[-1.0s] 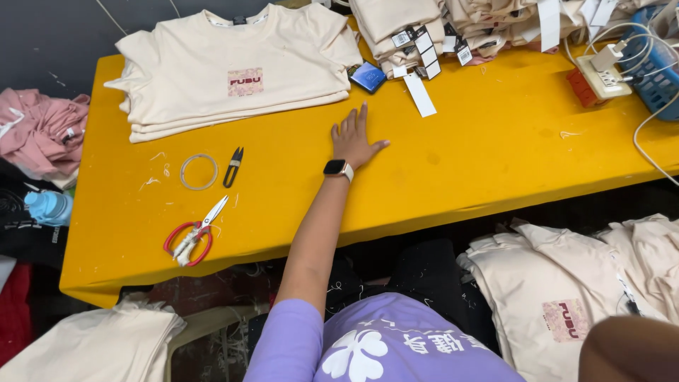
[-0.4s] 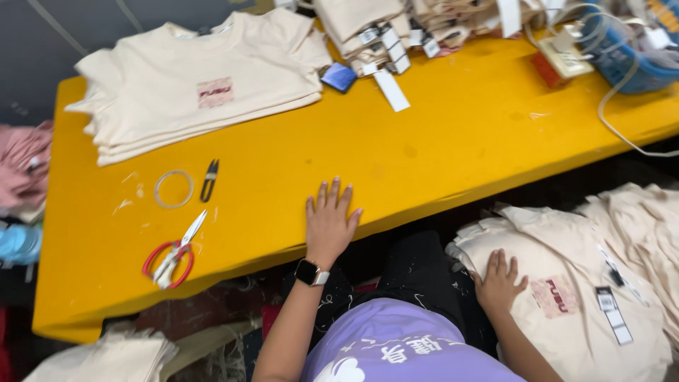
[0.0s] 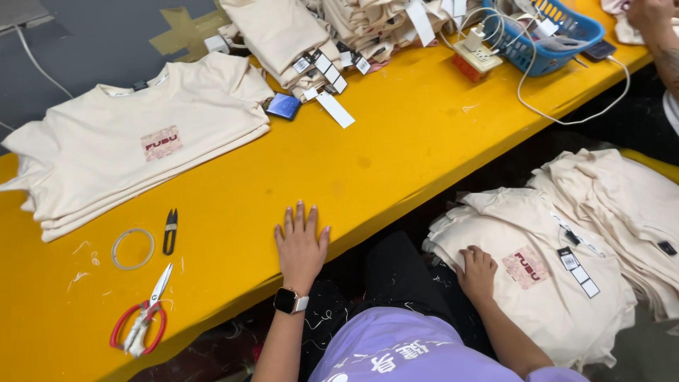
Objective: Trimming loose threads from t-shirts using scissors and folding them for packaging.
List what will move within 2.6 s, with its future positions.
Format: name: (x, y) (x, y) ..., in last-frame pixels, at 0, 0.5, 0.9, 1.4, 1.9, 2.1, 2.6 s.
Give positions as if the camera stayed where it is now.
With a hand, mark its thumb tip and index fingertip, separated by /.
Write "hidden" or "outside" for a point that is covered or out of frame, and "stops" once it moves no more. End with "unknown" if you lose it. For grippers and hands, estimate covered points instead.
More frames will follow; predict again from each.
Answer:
cream FUBU t-shirt: (527, 267) (521, 271) (386, 270) (333, 274) (225, 308) (156, 315) (214, 131)
left hand: (329, 227)/(316, 209) (327, 227)/(316, 211) (394, 288)/(387, 255) (262, 305)/(269, 298) outside outside (3, 222)/outside
right hand: (452, 263)/(461, 247) (469, 233)/(472, 235) (401, 250)/(401, 253) (403, 259)/(388, 243) (422, 238)/(411, 213) (455, 191)/(438, 164) (472, 26)/(452, 8)

